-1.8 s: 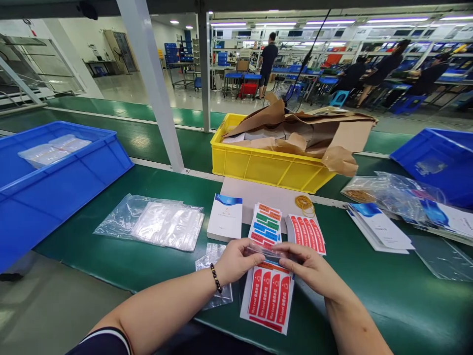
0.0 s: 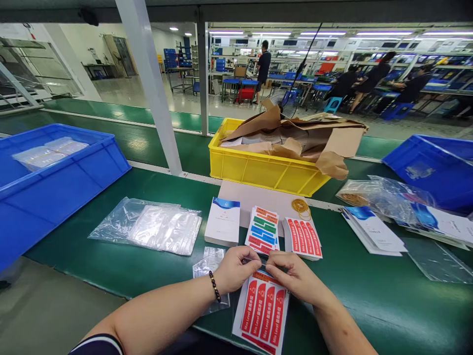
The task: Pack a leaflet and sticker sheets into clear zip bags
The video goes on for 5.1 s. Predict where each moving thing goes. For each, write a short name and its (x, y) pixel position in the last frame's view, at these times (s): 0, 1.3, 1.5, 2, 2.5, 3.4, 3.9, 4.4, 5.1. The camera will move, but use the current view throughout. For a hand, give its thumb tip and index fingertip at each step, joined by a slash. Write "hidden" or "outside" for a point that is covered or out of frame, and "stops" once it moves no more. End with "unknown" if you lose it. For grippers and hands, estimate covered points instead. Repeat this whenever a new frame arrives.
clear zip bag filled with stickers: (262, 307) (271, 315) (279, 335) stops
clear zip bag: (210, 274) (222, 302) (241, 313) (247, 297) (243, 288) (238, 299) (232, 293) (234, 297) (240, 302)
left hand: (260, 263)/(259, 266) (206, 277)/(207, 282) (216, 288)/(217, 294) (219, 263)/(212, 255) (218, 266)/(216, 252) (255, 279)/(248, 288) (248, 269)/(250, 278) (249, 273)/(247, 283) (248, 271)/(245, 293)
right hand: (265, 265)/(271, 278) (271, 253)/(265, 255) (266, 268)/(255, 254) (282, 283)/(252, 267) (267, 262)/(264, 265) (254, 274)/(250, 277) (256, 272)/(244, 262) (254, 281)/(252, 286) (254, 277)/(258, 289)

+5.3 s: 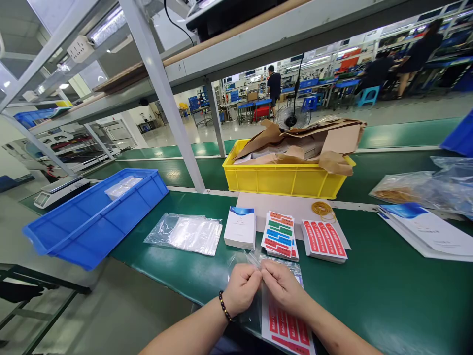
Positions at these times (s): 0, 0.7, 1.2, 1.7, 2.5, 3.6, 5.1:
clear zip bag: (249, 286) (252, 287) (255, 300) (248, 291) (257, 300) (275, 312) (267, 273)
white and blue leaflet: (240, 225) (240, 225) (240, 225) (240, 225) (240, 225) (240, 225) (261, 248)
left hand: (263, 273)/(259, 294) (254, 270)/(256, 264) (247, 283)/(251, 282) (253, 263)/(253, 277) (267, 271)/(260, 285) (273, 295)/(269, 296) (240, 227)/(265, 242)
right hand: (262, 265)/(271, 280) (266, 271)/(264, 280) (266, 289)/(271, 297) (270, 263)/(258, 253) (271, 268)/(272, 279) (274, 283)/(271, 293) (273, 257)/(261, 251)

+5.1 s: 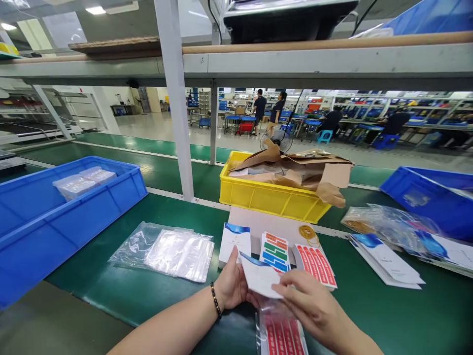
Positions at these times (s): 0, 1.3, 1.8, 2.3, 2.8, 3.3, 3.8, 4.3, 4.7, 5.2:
clear zip bag: (276, 314) (300, 323) (306, 336) (301, 329) (297, 322) (293, 315) (257, 337) (279, 337) (270, 337) (276, 340)
white and blue leaflet: (261, 277) (249, 310) (244, 313) (245, 306) hidden hidden hidden hidden hidden hidden
multicoloured sticker sheet: (276, 251) (268, 306) (266, 313) (265, 304) (252, 301) (266, 259) hidden hidden hidden hidden
red sticker sheet: (316, 265) (316, 265) (311, 263) (312, 265) (268, 276) (267, 295) (307, 250) (282, 257) (285, 270) (286, 275)
left hand: (244, 254)/(269, 273) (263, 277)/(273, 285) (264, 280)/(276, 286) (262, 275)/(271, 281) (252, 260)/(261, 273) (258, 267)/(267, 278) (253, 295)/(252, 303) (266, 301)/(266, 308) (265, 289)/(265, 293) (266, 297)/(264, 300)
right hand: (287, 297)/(273, 288) (292, 266)/(290, 272) (304, 275)/(314, 275) (319, 278)/(317, 278) (268, 301)/(260, 296) (285, 275)/(282, 259) (317, 253)/(318, 249) (299, 258)/(297, 253) (299, 264)/(298, 261) (300, 266)/(296, 260)

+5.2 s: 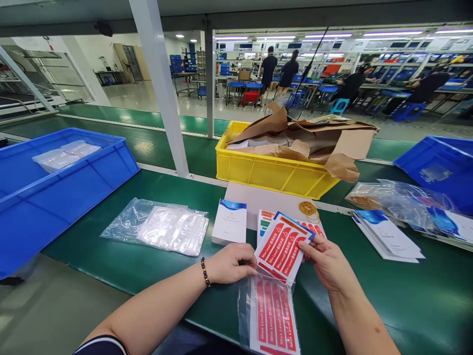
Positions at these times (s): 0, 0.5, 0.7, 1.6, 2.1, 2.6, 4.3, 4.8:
clear zip bag: (266, 311) (264, 314) (261, 315) (262, 314) (258, 309) (261, 301) hidden (254, 288)
red sticker sheet: (282, 249) (285, 254) (282, 259) (281, 258) (272, 258) (266, 272) hidden (254, 294)
left hand: (259, 272)/(256, 273) (256, 275)/(254, 276) (253, 273)/(254, 277) (252, 269)/(255, 274) (253, 260)/(252, 265) (252, 254)/(250, 260) unknown
right hand: (299, 242)/(295, 236) (301, 243)/(298, 240) (296, 246)/(294, 244) (294, 246)/(291, 245) (290, 245)/(289, 224) (285, 250)/(283, 239) unknown

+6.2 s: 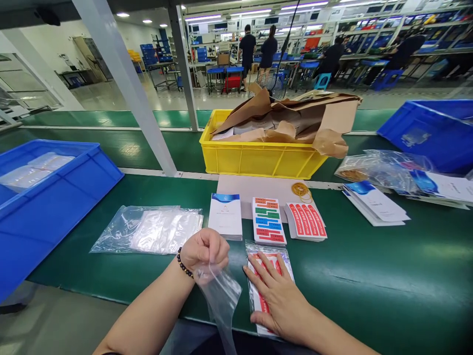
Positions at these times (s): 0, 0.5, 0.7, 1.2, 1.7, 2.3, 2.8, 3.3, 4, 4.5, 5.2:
clear zip bag: (220, 301) (238, 322) (240, 318) (266, 283) (282, 304) (284, 303) (284, 307) (283, 309) (284, 300) (287, 294) (262, 294)
white and blue leaflet: (225, 214) (225, 214) (225, 214) (246, 233) (262, 274) (261, 275) (262, 279) (262, 281) (252, 272) (239, 270) hidden
multicoloured sticker sheet: (268, 220) (268, 220) (268, 220) (268, 220) (268, 220) (269, 220) (268, 222) (267, 222) (270, 249) (260, 261) (246, 269)
red sticker sheet: (307, 220) (307, 220) (307, 220) (307, 220) (307, 220) (307, 220) (307, 220) (307, 220) (307, 220) (305, 221) (253, 241)
left hand: (210, 255)/(208, 258) (263, 298)/(261, 298) (258, 293)/(257, 298) (225, 219)/(255, 229) (258, 267)/(266, 262) (258, 262)/(264, 265) (259, 269)/(265, 272) (259, 272)/(265, 274) (247, 233)/(266, 244) (249, 239)/(262, 243) (244, 228)/(258, 235)
right hand: (253, 323)/(244, 270) (264, 244)/(254, 239) (234, 236)/(228, 218) (267, 246)/(253, 243) (276, 204)/(276, 200) (282, 191)/(281, 196) (272, 209)/(272, 202) (271, 210)/(275, 201) (284, 217)/(281, 221) (310, 234)/(309, 221) (267, 259)/(251, 250)

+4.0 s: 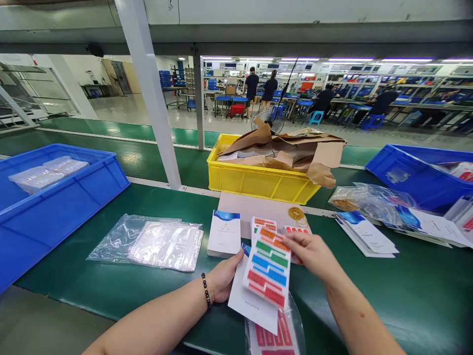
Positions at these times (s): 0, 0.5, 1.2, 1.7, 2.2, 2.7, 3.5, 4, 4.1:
clear zip bag: (279, 323) (282, 318) (258, 316) (254, 317) (271, 316) (264, 317) (244, 313) (257, 306) (255, 307)
white and blue leaflet: (248, 294) (235, 291) hidden hidden hidden hidden hidden hidden hidden
multicoloured sticker sheet: (268, 267) (258, 279) (245, 285) (242, 240) (254, 243) (283, 227) hidden hidden hidden
red sticker sheet: (297, 237) (300, 244) (254, 257) (249, 264) (255, 276) (268, 250) (244, 314) (257, 311) (255, 312)
left hand: (246, 251)/(263, 265) (247, 257)/(259, 263) (243, 246)/(256, 254) (248, 255)/(256, 253) (250, 262)/(256, 266) (255, 281)/(262, 287) (250, 265)/(251, 268) stops
right hand: (281, 238)/(277, 243) (304, 259)/(303, 245) (264, 279)/(250, 268) (254, 293)/(245, 284) (270, 256)/(265, 244) (284, 244)/(282, 240) (261, 282)/(256, 288) (264, 272)/(257, 260) (262, 271)/(260, 269)

